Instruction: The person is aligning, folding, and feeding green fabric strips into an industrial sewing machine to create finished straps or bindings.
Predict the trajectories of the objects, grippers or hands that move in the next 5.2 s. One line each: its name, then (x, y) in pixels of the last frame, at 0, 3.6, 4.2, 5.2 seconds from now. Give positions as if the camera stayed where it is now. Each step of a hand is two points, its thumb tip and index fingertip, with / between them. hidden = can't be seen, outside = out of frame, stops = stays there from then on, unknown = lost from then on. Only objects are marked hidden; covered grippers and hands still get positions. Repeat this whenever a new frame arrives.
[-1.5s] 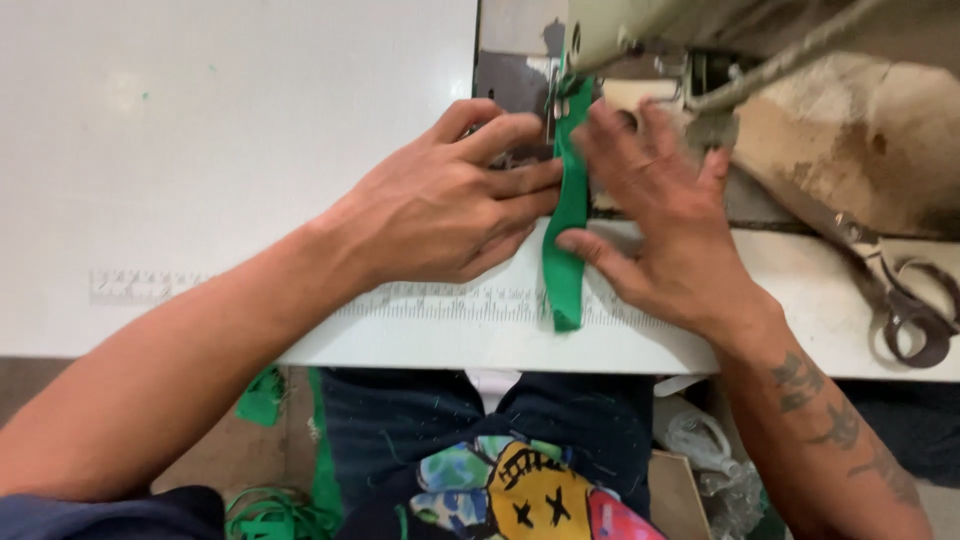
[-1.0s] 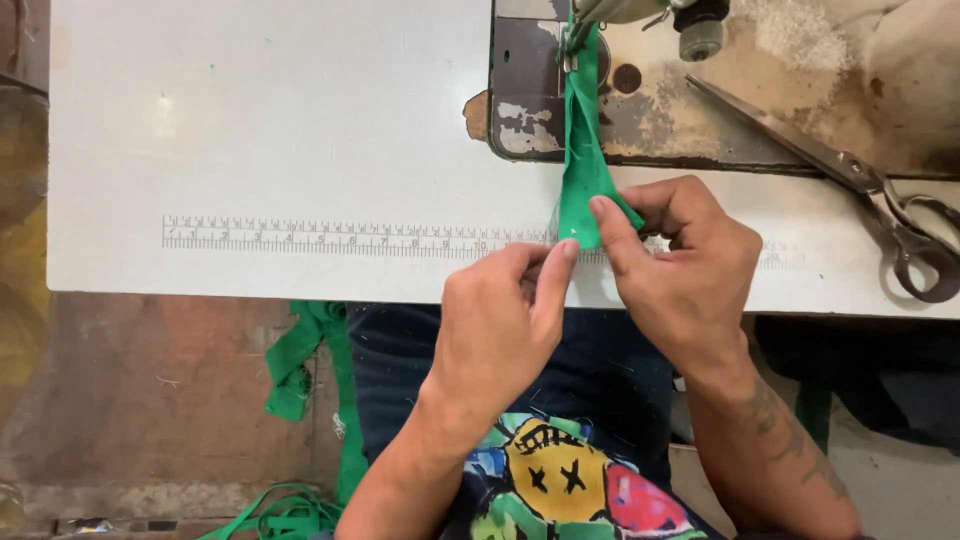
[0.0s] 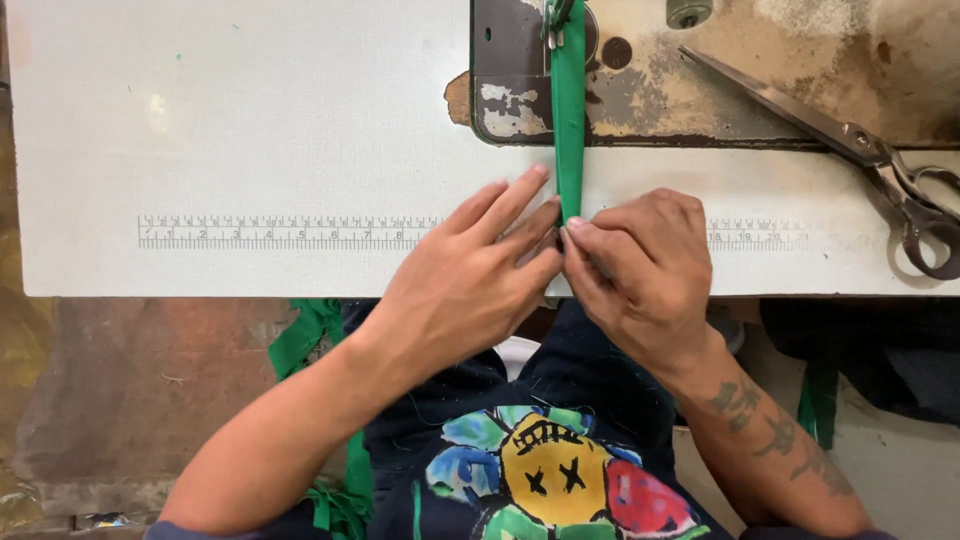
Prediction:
long green fabric strip: (569, 127) outside (593, 30) (621, 26)
left hand: (553, 275)/(546, 251) outside (535, 78)/(548, 40) (534, 74)/outside
right hand: (569, 230)/(578, 233) outside (660, 45)/(586, 36) (654, 52)/(598, 19)

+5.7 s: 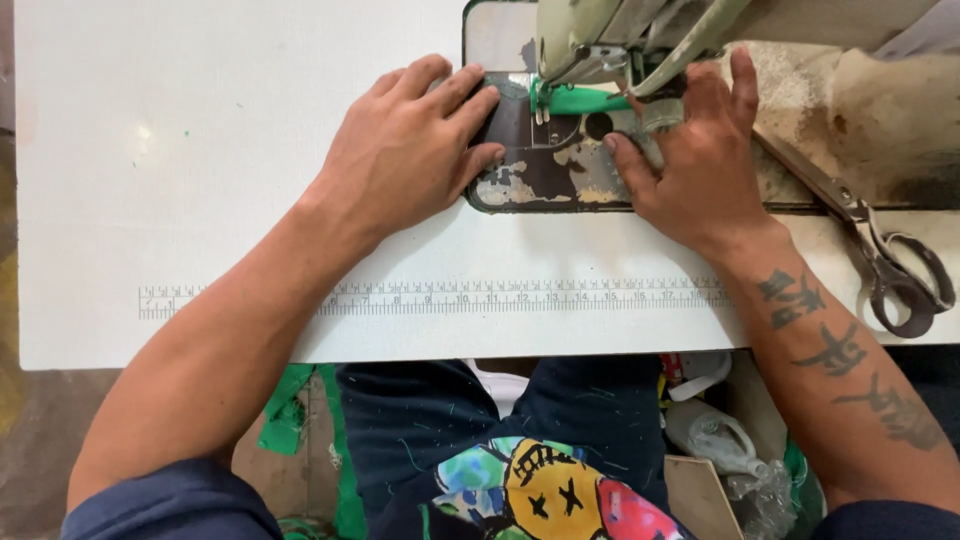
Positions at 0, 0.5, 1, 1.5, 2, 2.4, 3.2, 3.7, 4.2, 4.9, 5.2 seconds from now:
long green fabric strip: (588, 100) (581, 90) (661, 256) (652, 405) (712, 413) (636, 398) (619, 404) (588, 346) (607, 335) (640, 228) (626, 337)
left hand: (502, 152)/(494, 88) (669, 185)/(716, 131) (623, 257)/(643, 232) (709, 129)/(658, 83) (644, 475)/(655, 464) (712, 159)/(649, 80) (567, 458)/(570, 460) (631, 203)/(629, 141) (562, 448)/(582, 439) (613, 277)/(636, 246) (579, 458)/(606, 439)
right hand: (605, 140)/(648, 144) (892, 189)/(914, 151) (740, 120)/(746, 112) (662, 342)/(684, 322) (661, 87)/(712, 111) (608, 464)/(611, 444) (619, 223)/(679, 241) (530, 388)/(536, 384) (642, 327)/(644, 308) (533, 430)/(525, 400) (667, 238)/(665, 266)

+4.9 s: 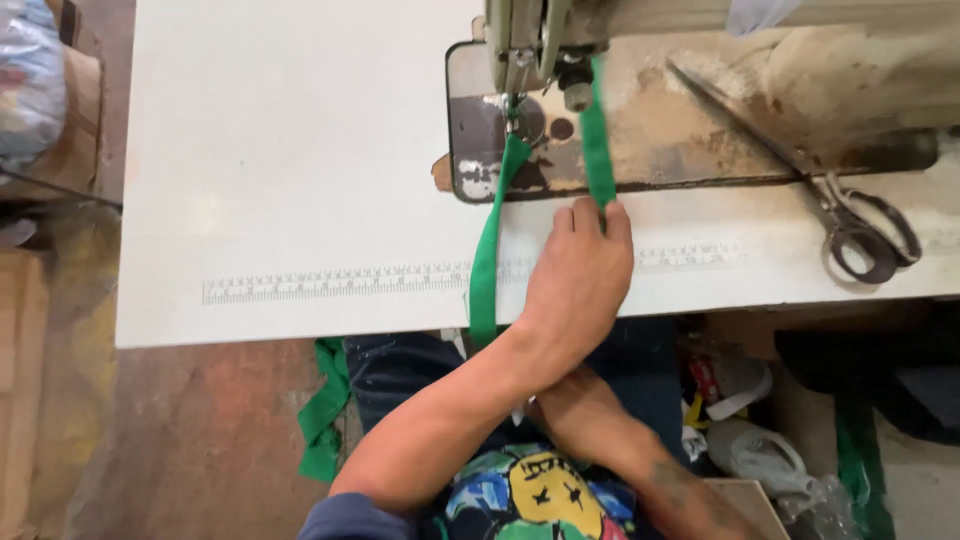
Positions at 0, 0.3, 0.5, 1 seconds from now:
long green fabric strip: (603, 202) (614, 311) (663, 318) (588, 181)
left hand: (585, 248)/(600, 217) (582, 433)/(608, 415) (592, 421)/(617, 399) (585, 229)/(590, 195)
right hand: (538, 411)/(530, 383) (620, 203)/(626, 230) (589, 126)/(598, 113) (534, 397)/(527, 366)

